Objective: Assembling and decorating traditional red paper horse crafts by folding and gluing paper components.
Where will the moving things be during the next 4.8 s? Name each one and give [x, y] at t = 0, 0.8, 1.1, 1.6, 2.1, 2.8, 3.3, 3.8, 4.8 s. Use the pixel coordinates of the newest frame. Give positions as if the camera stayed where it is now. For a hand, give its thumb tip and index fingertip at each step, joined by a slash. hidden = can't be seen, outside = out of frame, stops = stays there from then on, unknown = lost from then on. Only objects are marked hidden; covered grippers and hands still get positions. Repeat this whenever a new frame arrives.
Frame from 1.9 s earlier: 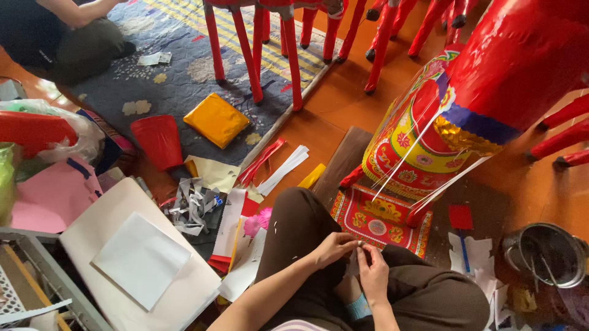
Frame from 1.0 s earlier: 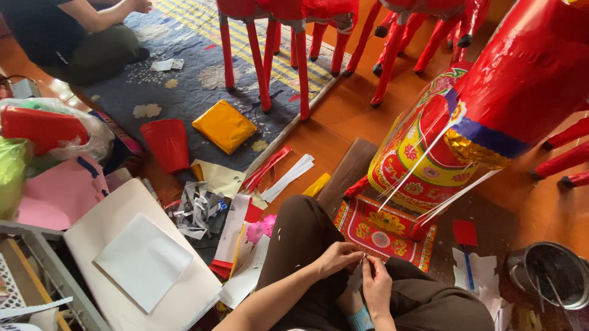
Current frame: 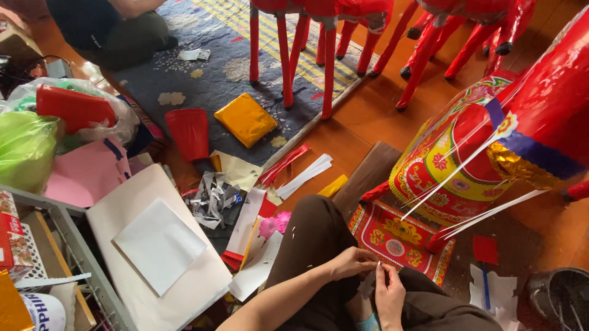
white fringed paper cutout with two notches: [372, 278] [372, 276] [373, 275] [370, 277] [370, 277] [376, 274] [370, 276] [369, 261] [369, 266]
white fringed paper cutout: [371, 278] [371, 275] [372, 274] [368, 277] [368, 278] [374, 274] [368, 277] [367, 262] [365, 267]
left hand: [379, 264]/[378, 268] [377, 272]/[379, 269] [376, 273]/[378, 267] [376, 267]/[371, 267] [376, 266]/[371, 267] [376, 269]/[378, 267] [377, 263]/[375, 268] [372, 254]/[374, 253] [369, 257]/[372, 256]
right hand: [380, 266]/[377, 269] [382, 265]/[377, 270] [377, 268]/[377, 264] [376, 267]/[375, 271] [377, 268]/[377, 269] [382, 266]/[383, 272] [378, 269]/[378, 265] [370, 262]/[377, 256] [372, 262]/[377, 258]

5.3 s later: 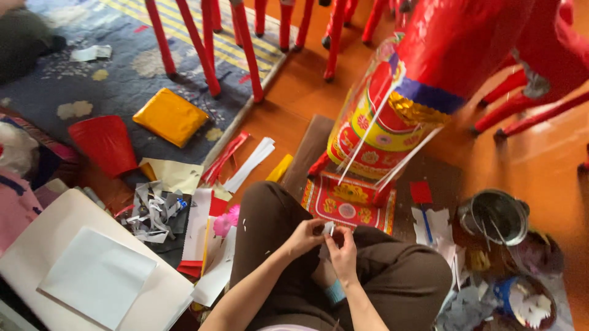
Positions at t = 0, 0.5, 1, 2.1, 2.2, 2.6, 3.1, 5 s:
white fringed paper cutout with two notches: [327, 237] [355, 234] [354, 239] [347, 241] [347, 240] [342, 236] [336, 237] [335, 256]
white fringed paper cutout: [326, 237] [312, 220] [226, 243] [233, 244] [228, 246] stops
left hand: [330, 238]/[332, 230] [312, 217]/[315, 212] [218, 242]/[230, 229] [231, 235]/[234, 227] [238, 222]/[240, 217] [282, 195]/[287, 195] [313, 189]/[309, 191] [337, 253]/[331, 250]
right hand: [327, 235]/[332, 232] [367, 231]/[369, 230] [366, 230]/[370, 229] [357, 229]/[361, 228] [357, 228]/[360, 227] [351, 224]/[353, 222] [341, 225]/[345, 221] unknown

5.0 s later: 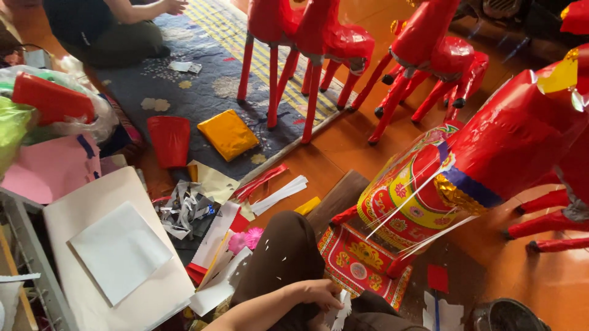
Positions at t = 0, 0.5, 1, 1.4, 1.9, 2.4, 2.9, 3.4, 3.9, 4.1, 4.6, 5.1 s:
white fringed paper cutout with two notches: [341, 311] [341, 305] [345, 306] [344, 307] [343, 308] [394, 273] [500, 183] [527, 150] [517, 149] [515, 151] [507, 154] [502, 156]
thin glue stick: hidden hidden [496, 328] outside outside outside stops
left hand: [344, 308]/[339, 303] [343, 305]/[338, 300] [349, 305]/[344, 302] [348, 304]/[344, 302] [349, 303]/[344, 300] [392, 276]/[382, 267] [470, 183]/[489, 154] [499, 146]/[531, 133] [482, 148]/[498, 110] [488, 140]/[497, 92] [485, 150]/[519, 118] [459, 159]/[480, 115]

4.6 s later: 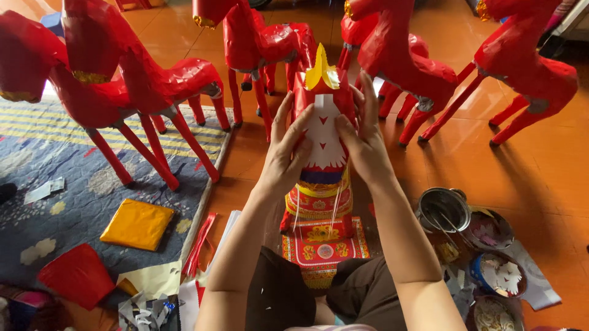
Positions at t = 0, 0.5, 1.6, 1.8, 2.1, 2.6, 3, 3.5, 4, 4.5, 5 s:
left hand: [308, 140]/[310, 106] [298, 157]/[286, 118] [292, 194]/[298, 160] [291, 204]/[294, 168] [293, 225]/[298, 192] [412, 318]/[409, 318] outside/[425, 330] outside/[422, 323] [423, 302]/[428, 297] [427, 289]/[435, 287] [427, 288]/[436, 286]
right hand: [340, 118]/[365, 73] [347, 150]/[371, 105] [380, 194]/[374, 179] [390, 205]/[386, 197] [401, 238]/[401, 237] [434, 328]/outside outside/[478, 329] [478, 313]/[484, 307] [471, 275]/[475, 276] [469, 277]/[477, 277] [477, 267]/[475, 264]

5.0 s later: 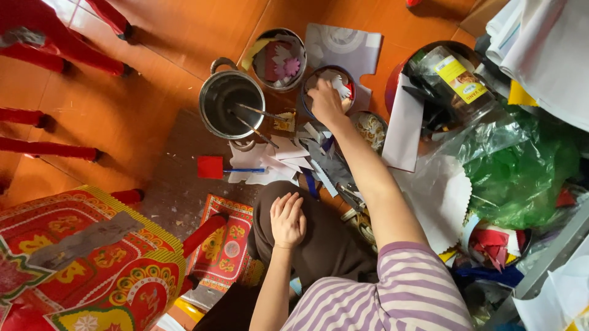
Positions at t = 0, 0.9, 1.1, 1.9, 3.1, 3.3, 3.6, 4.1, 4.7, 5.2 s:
black-and-white paper eye: hidden [322, 84] [321, 86] [238, 267] outside outside outside outside outside outside
black-and-white paper eye: hidden [343, 81] [342, 82] [243, 271] outside outside outside outside outside outside
left hand: [301, 211]/[303, 198] [300, 211]/[303, 198] [301, 212]/[303, 199] [232, 289]/[228, 284] outside outside outside outside outside outside
right hand: [314, 100]/[311, 97] [321, 92]/[322, 91] [321, 96]/[323, 94] [241, 294]/[234, 284] outside outside outside outside outside outside

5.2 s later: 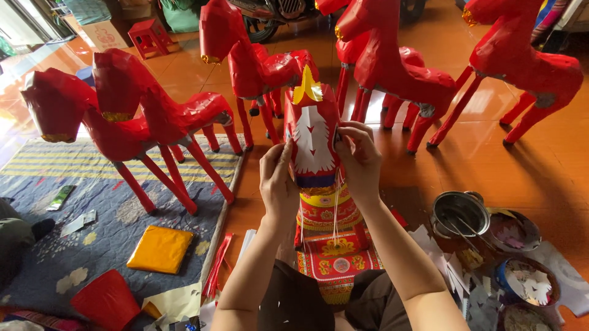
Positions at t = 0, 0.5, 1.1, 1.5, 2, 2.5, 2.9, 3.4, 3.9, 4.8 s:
left hand: [280, 161]/[290, 143] [273, 174]/[282, 154] [277, 164]/[285, 146] [272, 156]/[283, 141] [269, 185]/[283, 175] [269, 198]/[273, 186] [288, 206]/[295, 187] [282, 246]/[272, 234] [278, 251]/[282, 247] [270, 259]/[269, 258]
right hand: [339, 139]/[340, 129] [350, 161]/[338, 148] [350, 166]/[335, 145] [353, 159]/[343, 144] [356, 173]/[345, 163] [390, 239]/[395, 245] [401, 259]/[398, 263] [407, 250]/[408, 250] [453, 262]/[456, 264] [457, 314]/[458, 315]

